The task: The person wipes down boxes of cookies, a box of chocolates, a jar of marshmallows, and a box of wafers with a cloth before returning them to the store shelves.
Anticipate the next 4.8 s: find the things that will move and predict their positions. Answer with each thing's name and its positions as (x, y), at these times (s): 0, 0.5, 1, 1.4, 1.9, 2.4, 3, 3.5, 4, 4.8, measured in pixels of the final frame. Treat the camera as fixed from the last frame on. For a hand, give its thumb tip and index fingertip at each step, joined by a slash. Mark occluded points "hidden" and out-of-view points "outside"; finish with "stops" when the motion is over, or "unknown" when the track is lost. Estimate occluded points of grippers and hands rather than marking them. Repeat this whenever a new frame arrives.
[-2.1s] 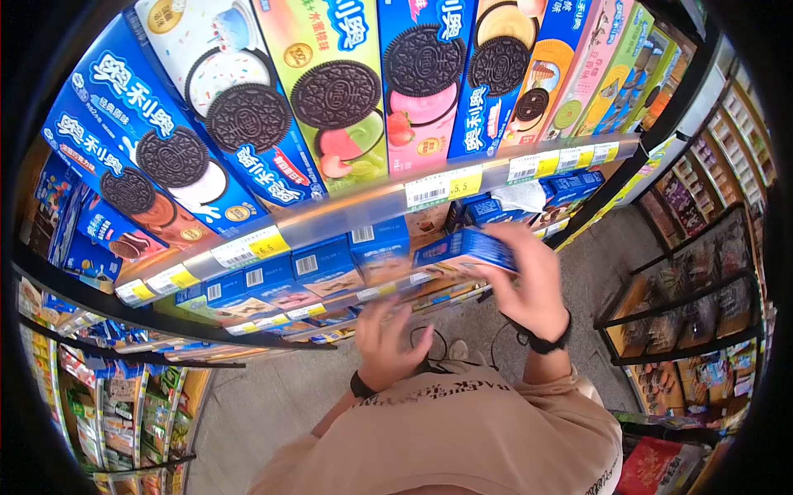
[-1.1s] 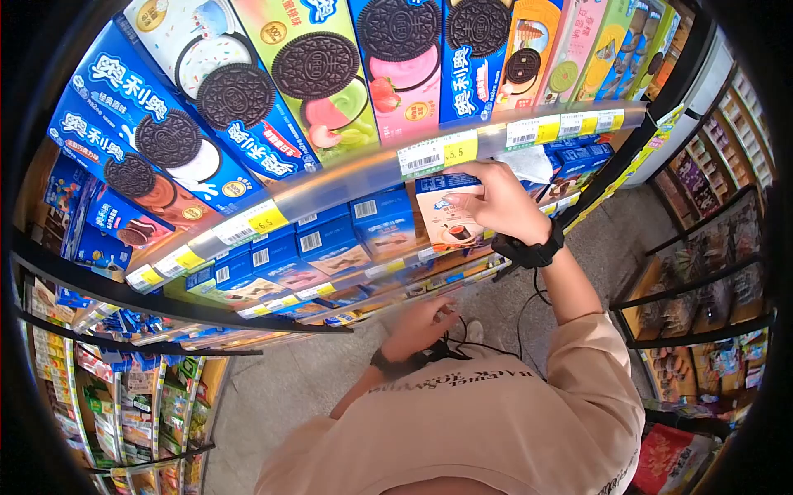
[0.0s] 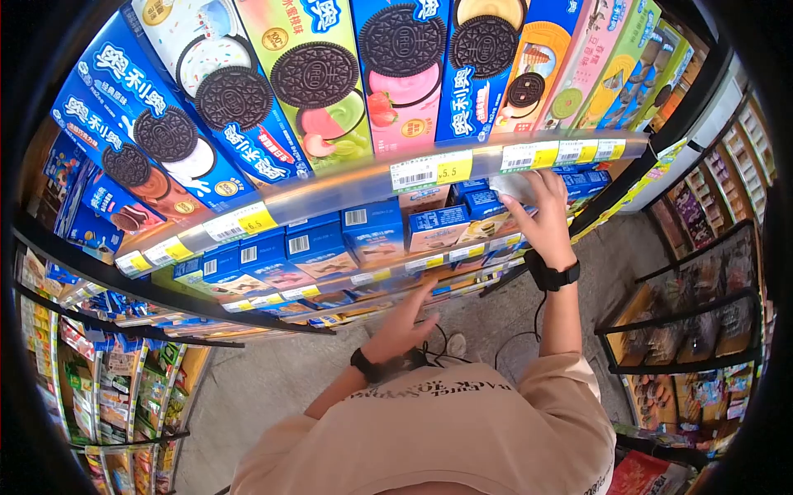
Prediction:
white cloth: (512, 187) (513, 188) (520, 187) (472, 271) (483, 303) (465, 310) (286, 402) (225, 441) (150, 321) (176, 333)
left hand: (439, 317)/(435, 282) (447, 258)/(434, 224) (447, 263)/(437, 229) (468, 296)/(456, 256) (490, 302)/(485, 292) (461, 317)/(454, 308) (281, 410)/(283, 404) (218, 447)/(219, 443) (165, 398)/(163, 392) (152, 357)/(154, 351)
right hand: (506, 199)/(519, 174) (516, 209)/(526, 183) (540, 201)/(537, 189) (507, 269)/(506, 261) (489, 299)/(494, 292) (465, 303)/(466, 299) (276, 406)/(281, 397) (213, 441)/(214, 431) (148, 325)/(146, 323) (162, 308)/(162, 314)

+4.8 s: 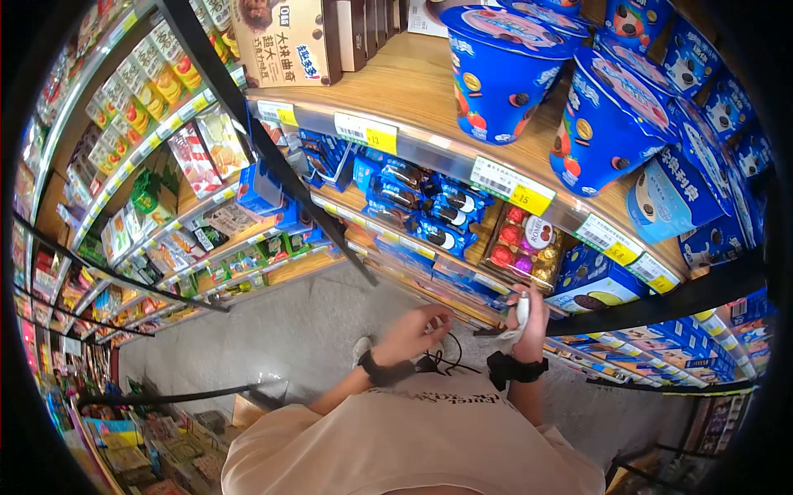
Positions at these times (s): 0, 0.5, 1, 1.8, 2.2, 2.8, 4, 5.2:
white cloth: (515, 319) (461, 302) (493, 293) (485, 303) (450, 338) (457, 360) (382, 261) (367, 277)
clear Romeo chocolate box: (525, 245) (521, 241) (532, 239) (526, 242) (504, 256) (521, 284) (335, 242) (326, 248)
left hand: (449, 325)/(452, 317) (347, 282)/(351, 275) (324, 289)/(330, 281) (340, 306)/(345, 297) (354, 311)/(362, 305) (402, 290)/(417, 275) (327, 282)/(327, 258) (303, 268)/(304, 259)
right hand: (537, 286)/(517, 286) (505, 262)/(494, 279) (533, 267)/(531, 262) (531, 277)/(525, 275) (505, 305)/(494, 311) (514, 339)/(503, 337) (399, 274)/(433, 249) (382, 291)/(368, 254)

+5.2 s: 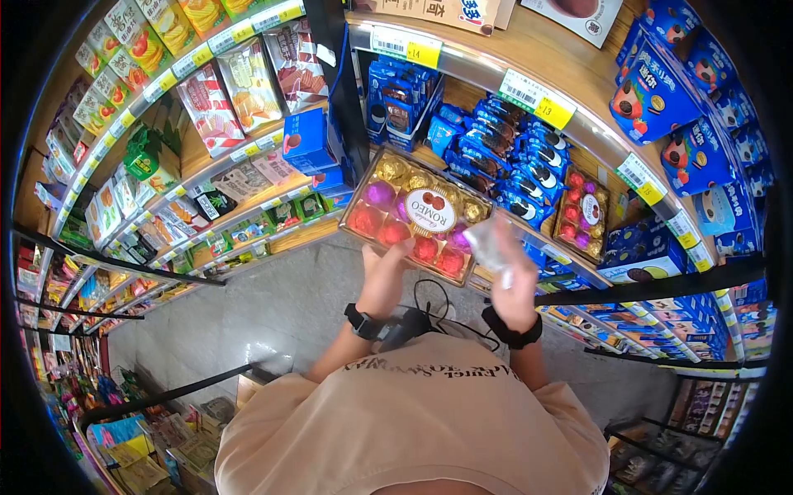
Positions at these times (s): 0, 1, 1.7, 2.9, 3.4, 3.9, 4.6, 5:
white cloth: (488, 247) (453, 250) (457, 256) (505, 256) (496, 216) (407, 350) (381, 346) (357, 320)
clear Romeo chocolate box: (419, 214) (428, 220) (439, 239) (443, 253) (439, 268) (406, 259) (336, 279) (341, 284)
left hand: (405, 238)/(398, 228) (428, 254)/(421, 237) (439, 268)/(435, 240) (419, 255)/(419, 230) (397, 236)/(428, 233) (412, 247)/(436, 252) (352, 238)/(396, 217) (361, 250)/(400, 233)
right hand: (500, 262)/(495, 224) (447, 289)/(456, 229) (461, 252)/(467, 222) (499, 252)/(509, 219) (503, 205)/(496, 180) (400, 354)/(375, 356) (402, 332)/(384, 323) (379, 311)/(359, 303)

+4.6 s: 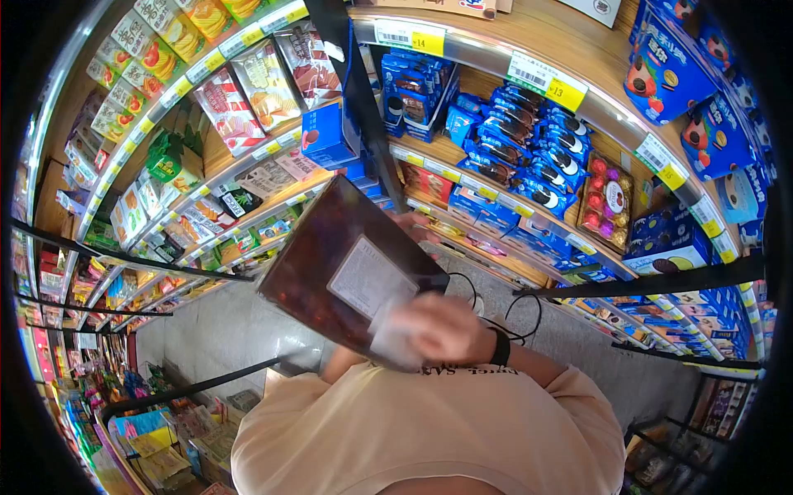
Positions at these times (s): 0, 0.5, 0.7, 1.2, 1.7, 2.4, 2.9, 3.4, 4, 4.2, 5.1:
white cloth: (395, 337) (368, 309) (426, 213) (465, 223) (477, 200) (479, 243) (513, 225) (450, 292) (441, 232) (387, 354) (502, 241)
clear Romeo chocolate box: (353, 270) (359, 275) (385, 280) (422, 291) (438, 278) (395, 225) (441, 265) (413, 277) (405, 273) (392, 250) (395, 220)
left hand: (369, 229)/(412, 207) (377, 241)/(417, 223) (394, 243)/(423, 221) (428, 249)/(439, 223) (408, 286)/(416, 250) (369, 252)/(362, 226) (395, 277)/(413, 248) (421, 245)/(432, 218) (412, 248)/(446, 238) (403, 239)/(440, 229) (358, 230)/(379, 214)
right hand: (417, 323)/(398, 313) (391, 300)/(369, 292) (435, 198)/(425, 172) (456, 189)/(427, 182) (481, 183)/(465, 170) (470, 236)/(458, 208) (490, 219)/(505, 171) (444, 337)/(440, 219) (426, 245)/(426, 178) (391, 353)/(355, 341) (508, 224)/(507, 220)

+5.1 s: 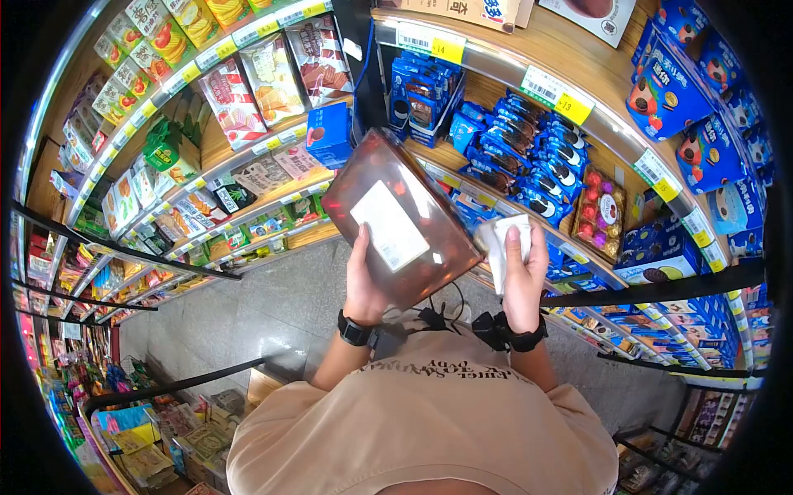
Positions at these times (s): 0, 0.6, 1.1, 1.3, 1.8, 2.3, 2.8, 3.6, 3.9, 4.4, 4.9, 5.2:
white cloth: (506, 245) (371, 286) (350, 218) (339, 215) (297, 253) (335, 291) (352, 259) (329, 218) (278, 300) (357, 294) (341, 290) (358, 258)
clear Romeo chocolate box: (400, 220) (353, 216) (339, 240) (337, 244) (324, 256) (316, 235) (307, 236) (316, 243) (320, 234) (286, 232) (279, 239) (271, 241)
left hand: (364, 228)/(384, 214) (352, 260)/(359, 235) (347, 289)/(338, 248) (346, 291)/(337, 245) (312, 270)/(329, 246) (291, 238)/(301, 232) (282, 246)/(297, 231) (311, 265)/(300, 233) (310, 259)/(294, 227) (262, 262)/(271, 235) (258, 265)/(298, 226) (236, 281)/(290, 242)
right hand: (512, 228)/(510, 225) (395, 292)/(376, 283) (359, 233)/(343, 209) (342, 232)/(325, 205) (317, 265)/(290, 254) (357, 290)/(326, 290) (346, 277)/(344, 262) (339, 236)/(321, 210) (297, 311)/(268, 299) (337, 274)/(354, 227) (324, 290)/(317, 251) (358, 257)/(362, 233)

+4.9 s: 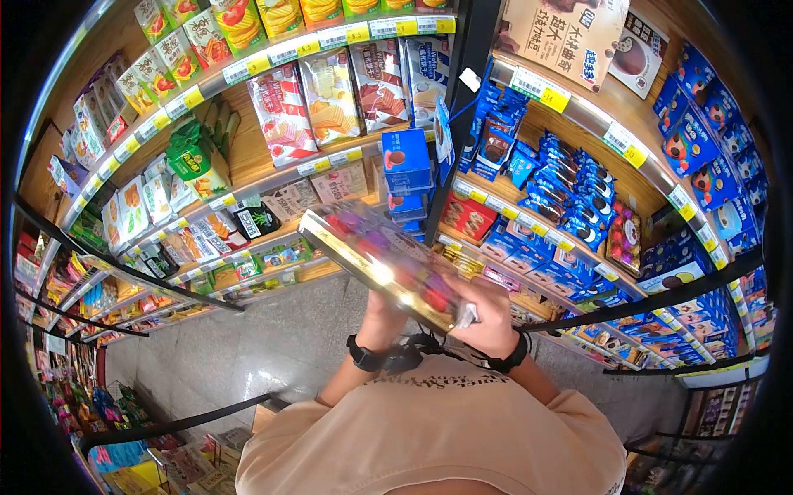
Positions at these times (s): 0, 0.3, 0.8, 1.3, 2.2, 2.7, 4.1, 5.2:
white cloth: (467, 313) (484, 280) (431, 319) (532, 279) (629, 318) (649, 312) (628, 335) (536, 299)
clear Romeo chocolate box: (387, 264) (374, 266) (386, 256) (482, 272) (620, 285) (651, 274) (647, 243) (643, 233)
left hand: (369, 292)/(393, 251) (332, 313)/(390, 268) (400, 322)/(423, 287) (473, 343)/(468, 262) (592, 273)/(595, 275) (633, 294)/(627, 264) (637, 240)/(622, 220) (537, 295)/(535, 288)
right hand: (440, 316)/(445, 275) (485, 280)/(487, 257) (453, 340)/(418, 327) (516, 289)/(511, 253) (624, 319)/(620, 305) (650, 303)/(647, 298) (632, 327)/(625, 328) (560, 298)/(551, 294)

